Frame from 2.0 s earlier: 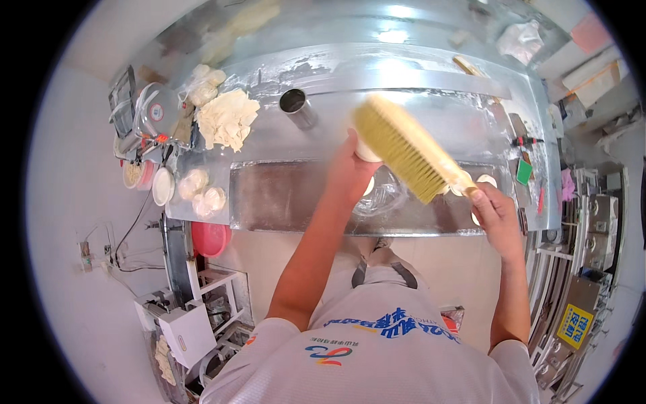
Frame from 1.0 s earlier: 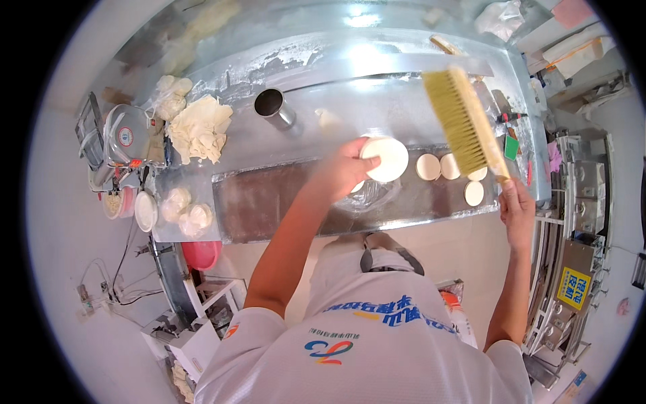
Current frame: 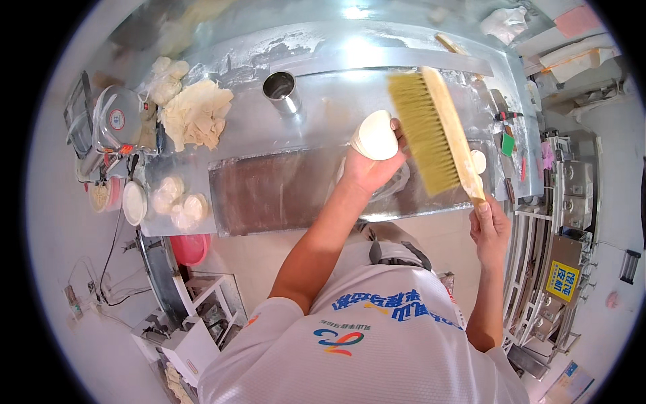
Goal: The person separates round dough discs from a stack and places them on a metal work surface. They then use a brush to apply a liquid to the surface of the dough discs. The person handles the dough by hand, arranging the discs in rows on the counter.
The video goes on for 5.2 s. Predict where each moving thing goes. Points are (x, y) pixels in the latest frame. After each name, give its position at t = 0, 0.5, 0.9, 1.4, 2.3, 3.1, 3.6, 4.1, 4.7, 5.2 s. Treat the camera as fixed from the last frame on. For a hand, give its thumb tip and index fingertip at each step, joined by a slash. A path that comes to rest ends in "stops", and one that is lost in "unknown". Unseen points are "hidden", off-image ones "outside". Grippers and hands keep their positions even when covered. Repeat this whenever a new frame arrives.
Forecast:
wooden brush with yellow bristles: (438, 134) (456, 120) (431, 141) (423, 102) stops
stack of round dough discs: (376, 136) (385, 140) (393, 142) (412, 128) (405, 160) (355, 215) (349, 216) (372, 197) (388, 199) (381, 201)
small stack of round dough discs: hidden hidden hidden hidden hidden (373, 177) (358, 166) stops
single round dough disc: hidden hidden hidden hidden hidden hidden hidden hidden (408, 212) (384, 84)
left hand: (376, 117)/(394, 107) (397, 135)/(404, 132) (403, 128)/(401, 119) (417, 129)/(411, 112) (407, 154)/(407, 137) (356, 206)/(372, 200) (352, 205)/(365, 199) (376, 184)/(386, 175) (394, 192)/(408, 186) (372, 193)/(368, 188)
right hand: (479, 202)/(470, 193) (497, 183)/(487, 178) (497, 165)/(487, 160) (456, 120)/(451, 132) (426, 151)/(416, 142) (379, 170)/(379, 166) (363, 159)/(364, 151) (385, 195)/(375, 180) (429, 200)/(430, 192) (392, 183)/(378, 190)

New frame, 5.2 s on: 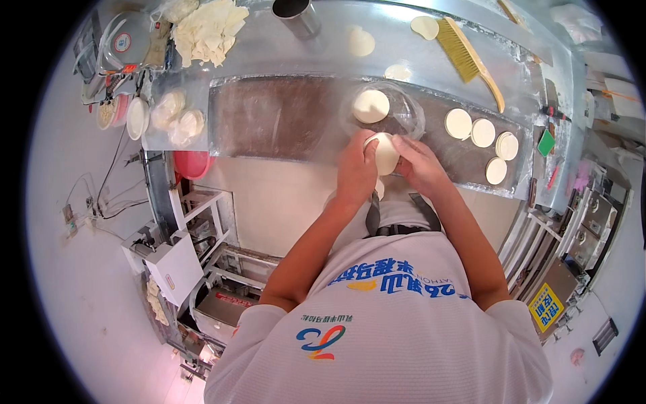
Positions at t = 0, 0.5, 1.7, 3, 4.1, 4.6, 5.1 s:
stack of round dough discs: (382, 154) (372, 109) (364, 110) stops
stack of round dough discs: (496, 171) (496, 171) (496, 171) (464, 170) (500, 154) (498, 150) (471, 144)
left hand: (373, 142)/(371, 134) (369, 112)/(364, 116) (374, 126)/(346, 95) (443, 187)/(441, 186) (504, 158)/(496, 154) (490, 145)/(480, 142) (466, 128)/(467, 120)
right hand: (399, 137)/(383, 140) (376, 103)/(380, 97) (374, 105)/(376, 95) (473, 172)/(475, 166) (512, 137)/(488, 130) (508, 143)/(491, 131) (487, 103)/(489, 95)

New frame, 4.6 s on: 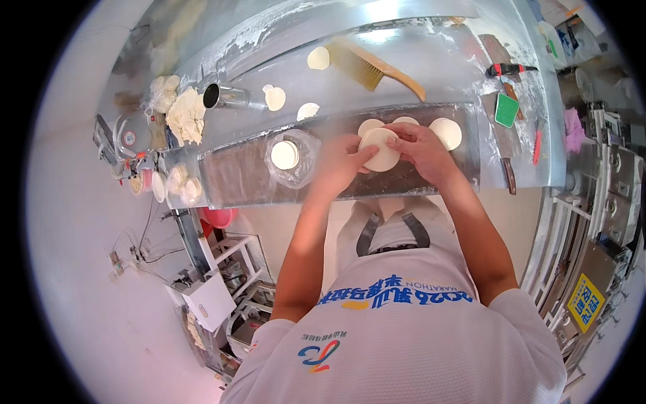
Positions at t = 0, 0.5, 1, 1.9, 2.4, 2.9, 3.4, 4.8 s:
wooden brush with yellow bristles: (369, 67) (364, 64) (387, 51) (428, 75) (451, 98) (474, 76) (406, 105) (416, 98)
stack of round dough discs: (380, 149) (337, 155) (318, 140) (306, 132) (306, 144) (322, 191) (352, 196) (336, 183)
left hand: (372, 147)/(371, 148) (334, 144)/(355, 131) (311, 131)/(334, 119) (317, 119)/(330, 103) (325, 145)/(321, 111) (331, 178)/(338, 132) (349, 193)/(354, 155) (352, 187)/(359, 149)
right hand: (391, 137)/(380, 131) (385, 102)/(390, 92) (405, 76)/(409, 69) (446, 135)/(450, 113) (478, 169)/(474, 142) (468, 162)/(460, 155) (380, 174)/(392, 164) (465, 183)/(463, 162)

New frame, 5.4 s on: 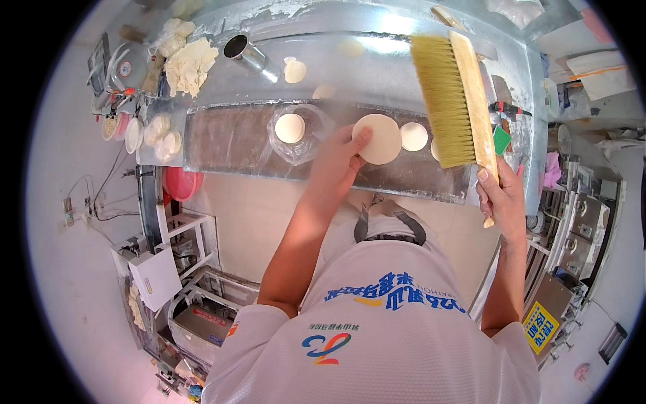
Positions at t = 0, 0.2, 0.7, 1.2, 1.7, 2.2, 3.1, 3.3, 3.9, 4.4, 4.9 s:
wooden brush with yellow bristles: (458, 106) (468, 105) (473, 105) (446, 89) (408, 113) (384, 121) (425, 102) (402, 116) (430, 96) (382, 130) (408, 118)
stack of round dough discs: (376, 138) (378, 138) (370, 124) (371, 124) (353, 117) (357, 101) (357, 104) (352, 110) (350, 104) (349, 113) (345, 108)
left hand: (366, 127)/(376, 126) (370, 130)/(377, 126) (356, 115)/(367, 107) (358, 113)/(373, 103) (347, 103)/(361, 90) (348, 97)/(356, 84) (342, 96)/(355, 86) (342, 99)/(356, 88) (346, 106)/(349, 87) (349, 102)/(357, 88) (339, 103)/(348, 86)
right hand: (482, 168)/(475, 163) (483, 165)/(475, 162) (489, 170)/(480, 165) (483, 175)/(474, 160) (460, 180)/(461, 168) (419, 209)/(424, 172) (448, 194)/(449, 173) (443, 186)/(446, 168) (445, 197)/(456, 172) (429, 203)/(436, 182) (442, 197)/(447, 181)

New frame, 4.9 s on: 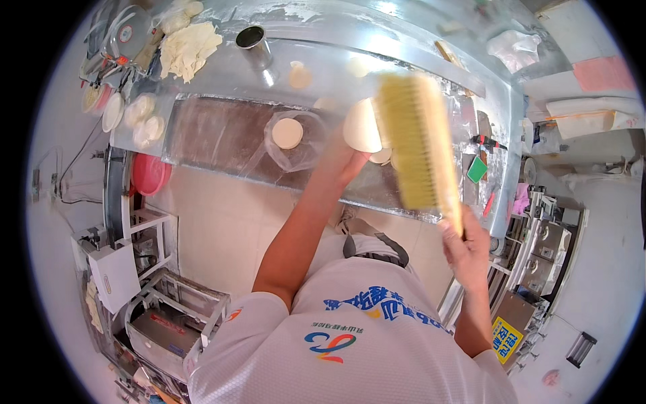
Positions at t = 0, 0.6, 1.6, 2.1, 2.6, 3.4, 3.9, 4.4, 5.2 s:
wooden brush with yellow bristles: (422, 144) (412, 142) (427, 145) (460, 140) (466, 147) (416, 154) (439, 144) (450, 112) (424, 136)
stack of round dough discs: (365, 125) (366, 133) (380, 133) (384, 133) (384, 138) (374, 138) (384, 149) (398, 171) (384, 165)
left hand: (363, 119)/(371, 105) (370, 126)/(377, 113) (380, 134)/(383, 117) (375, 129)/(381, 122) (378, 135)/(383, 122) (373, 133)/(380, 123) (382, 140)/(390, 131) (395, 161)/(405, 156) (382, 161)/(384, 149)
right hand: (447, 216)/(448, 202) (442, 210)/(446, 192) (446, 218)/(449, 202) (453, 213)/(451, 203) (458, 210)/(458, 199) (442, 220)/(444, 205) (468, 211)/(466, 197) (453, 179)/(450, 167) (444, 199)/(440, 186)

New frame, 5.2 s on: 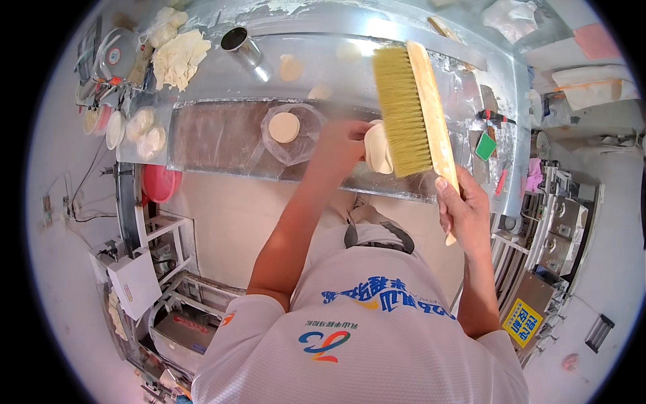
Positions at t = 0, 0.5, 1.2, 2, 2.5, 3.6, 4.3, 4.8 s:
wooden brush with yellow bristles: (416, 114) (440, 113) (417, 117) (409, 119) (419, 117) (412, 114) (445, 108) (436, 102)
stack of round dough discs: (380, 148) (374, 140) (361, 138) (351, 151) (366, 179) (337, 159) (359, 131) (361, 131)
left hand: (377, 145)/(378, 132) (369, 137)/(369, 126) (356, 144)/(359, 130) (346, 153)/(349, 142) (358, 163)/(357, 147) (333, 156)/(333, 149) (351, 128)/(363, 116) (359, 122)/(372, 110)
right hand: (443, 180)/(440, 166) (442, 185)/(442, 171) (444, 177)/(437, 169) (399, 148)/(403, 150) (372, 187)/(362, 156) (418, 144)/(417, 146) (482, 180)/(465, 186) (459, 187)/(457, 188)

